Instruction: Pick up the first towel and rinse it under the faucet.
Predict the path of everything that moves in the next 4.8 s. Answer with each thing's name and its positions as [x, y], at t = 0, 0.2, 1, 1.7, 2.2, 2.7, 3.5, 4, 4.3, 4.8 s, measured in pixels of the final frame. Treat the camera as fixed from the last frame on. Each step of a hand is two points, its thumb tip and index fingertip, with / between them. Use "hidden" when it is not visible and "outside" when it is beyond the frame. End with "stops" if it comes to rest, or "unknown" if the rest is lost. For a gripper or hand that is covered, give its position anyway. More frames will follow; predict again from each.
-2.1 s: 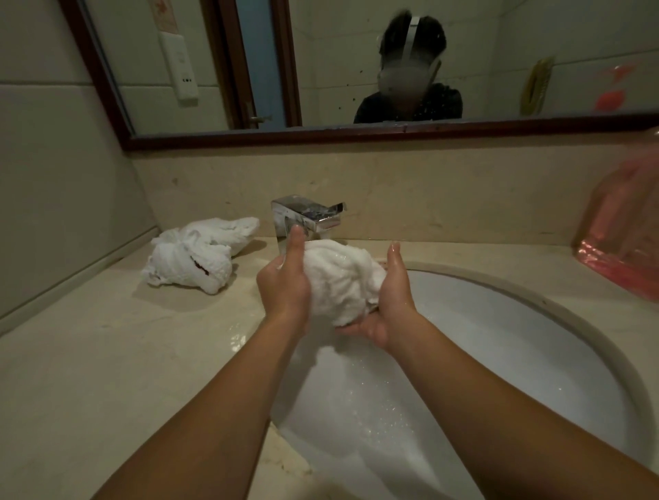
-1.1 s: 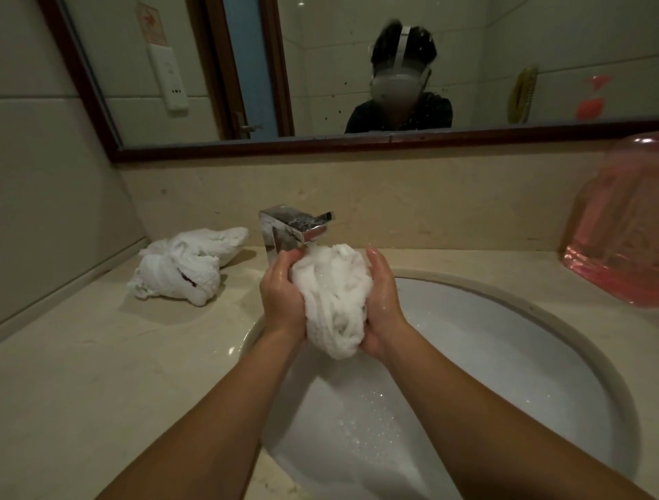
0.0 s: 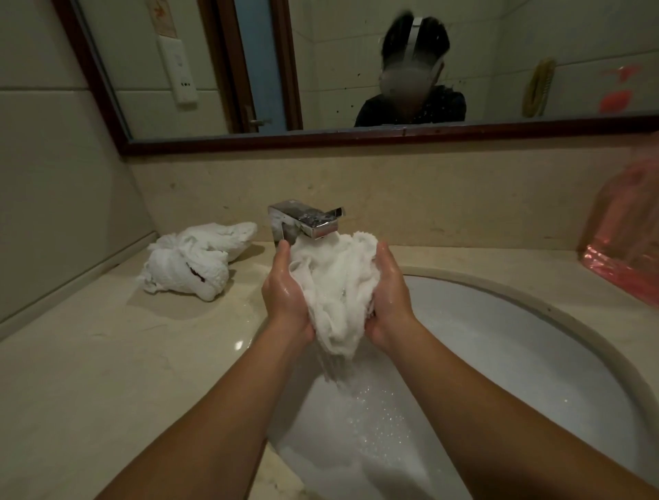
white towel with dark flower logo: [336, 289] [332, 291] [345, 292] [334, 292] [340, 297] [346, 291] [340, 291] [347, 300] [349, 301] [340, 297]
left hand: [296, 235]/[312, 250] [293, 236]/[305, 253] [299, 239]/[347, 250] [283, 241]/[318, 248] [278, 234]/[309, 254] [270, 245]/[320, 254] [285, 234]/[314, 254] [328, 239]/[344, 260] [333, 236]/[346, 270] [268, 236]/[322, 255]
right hand: [373, 243]/[348, 258] [357, 243]/[342, 268] [379, 238]/[356, 254] [374, 234]/[340, 259] [386, 248]/[350, 261] [395, 242]/[362, 256] [367, 244]/[355, 247] [358, 236]/[340, 262] [358, 248]/[354, 268] [377, 242]/[362, 259]

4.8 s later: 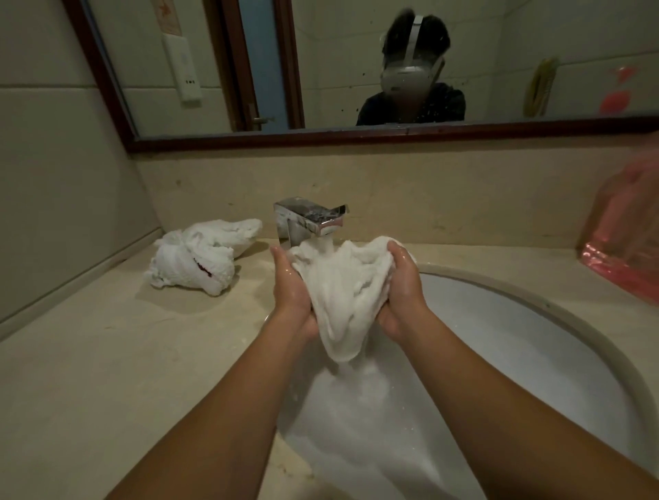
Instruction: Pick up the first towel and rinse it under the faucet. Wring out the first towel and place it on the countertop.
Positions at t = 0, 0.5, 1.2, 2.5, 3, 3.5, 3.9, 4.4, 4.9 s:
white towel with dark flower logo: [344, 292] [361, 281] [351, 304] [335, 281] [345, 291] [340, 292] [363, 327] [396, 142] outside
left hand: [275, 231]/[326, 251] [305, 237]/[355, 254] [307, 238]/[351, 267] [276, 220]/[326, 241] [290, 226]/[318, 255] [323, 233]/[326, 252] [341, 259]/[352, 289] outside/[365, 45] outside
right hand: [381, 239]/[365, 255] [412, 251]/[385, 246] [358, 249]/[355, 267] [383, 235]/[343, 259] [375, 244]/[364, 261] [377, 260]/[368, 269] [382, 240]/[366, 243] [391, 45]/[388, 69] outside

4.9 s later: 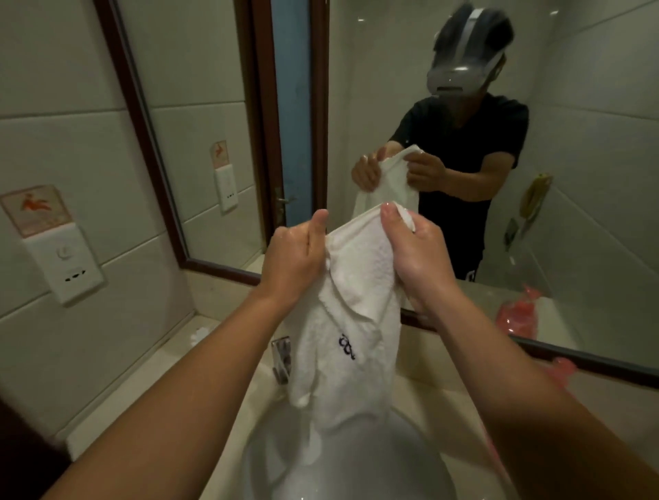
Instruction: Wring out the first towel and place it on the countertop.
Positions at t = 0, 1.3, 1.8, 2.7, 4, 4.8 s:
white towel with dark flower logo: [350, 320] [377, 307] [383, 312] [395, 337] [366, 330] [349, 401]
left hand: [320, 212]/[312, 257] [325, 265]/[346, 304] [336, 182]/[358, 222] [426, 247]/[405, 268] [358, 265]/[353, 274] [320, 339]/[312, 341]
right hand: [384, 205]/[370, 220] [419, 185]/[406, 187] [462, 220]/[453, 230] [422, 245]/[390, 255] [376, 280]/[377, 281] [407, 389]/[347, 402]

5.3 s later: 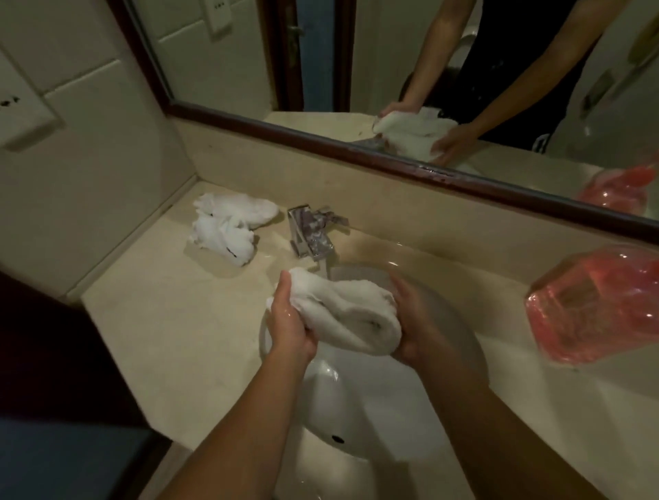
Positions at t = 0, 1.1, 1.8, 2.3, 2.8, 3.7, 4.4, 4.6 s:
white towel with dark flower logo: [343, 311] [301, 284] [335, 289] [338, 290] [331, 294] [341, 294] [328, 286] [336, 291]
left hand: [290, 267]/[310, 280] [265, 262]/[283, 264] [290, 262]/[311, 258] [305, 251]/[319, 258] [297, 258]/[303, 276] [304, 252]/[312, 267] [285, 247]/[312, 265] [299, 255]/[308, 270]
right hand: [387, 272]/[353, 293] [331, 256]/[308, 264] [364, 272]/[358, 270] [368, 257]/[351, 272] [353, 271]/[357, 283] [360, 263]/[362, 278] [345, 271]/[340, 277] [353, 269]/[339, 286]

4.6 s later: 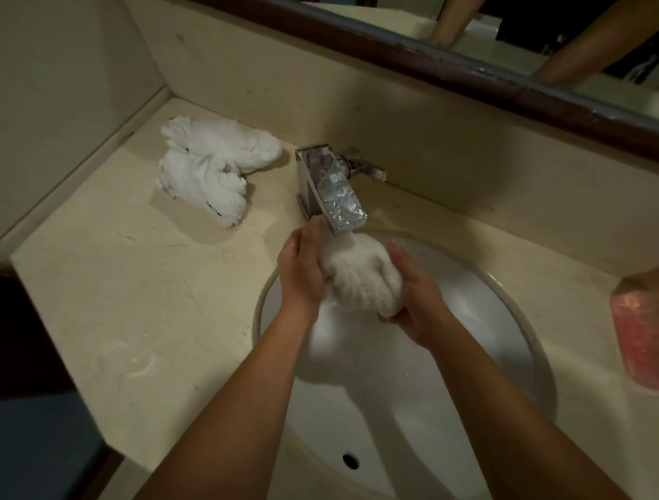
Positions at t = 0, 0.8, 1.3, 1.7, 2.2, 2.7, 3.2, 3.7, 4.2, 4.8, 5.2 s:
white towel with dark flower logo: [360, 273] [363, 274] [337, 273] [345, 263] [358, 266] [337, 268] [367, 257] [344, 267] [334, 264] [367, 258] [338, 258]
left hand: [312, 219]/[322, 239] [325, 217]/[328, 228] [272, 228]/[321, 233] [279, 224]/[323, 227] [306, 219]/[332, 227] [285, 210]/[307, 231] [317, 201]/[335, 210] [306, 216]/[325, 231] [293, 216]/[323, 234] [321, 200]/[344, 209] [289, 205]/[320, 221]
right hand: [388, 244]/[364, 265] [394, 236]/[393, 245] [385, 230]/[352, 250] [390, 225]/[359, 238] [407, 236]/[376, 247] [374, 234]/[345, 244] [406, 228]/[390, 237] [382, 232]/[357, 244] [370, 224]/[352, 234] [414, 236]/[387, 234] [384, 231]/[362, 235]

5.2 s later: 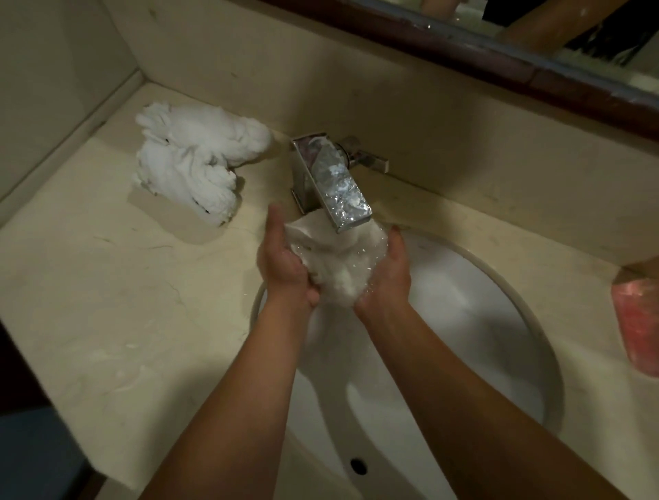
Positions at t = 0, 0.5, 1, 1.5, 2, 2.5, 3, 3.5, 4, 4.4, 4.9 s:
white towel with dark flower logo: [337, 256] [353, 258] [332, 261] [357, 257] [340, 258] [352, 257] [360, 266] [359, 267] [361, 269] [356, 272] [371, 273]
left hand: [284, 200]/[315, 216] [303, 198]/[331, 212] [276, 212]/[315, 226] [300, 209]/[332, 212] [274, 214]/[323, 215] [278, 211]/[311, 222] [304, 231]/[332, 234] [327, 216]/[317, 218] [307, 216]/[323, 224] [296, 222]/[328, 226] [291, 227]/[324, 237]
right hand: [384, 226]/[360, 230] [397, 223]/[376, 230] [381, 222]/[356, 234] [411, 221]/[390, 231] [400, 214]/[367, 230] [400, 229]/[382, 220] [419, 235]/[399, 217] [415, 231]/[374, 238] [402, 243]/[398, 235] [400, 242]/[382, 245] [405, 278]/[402, 240]

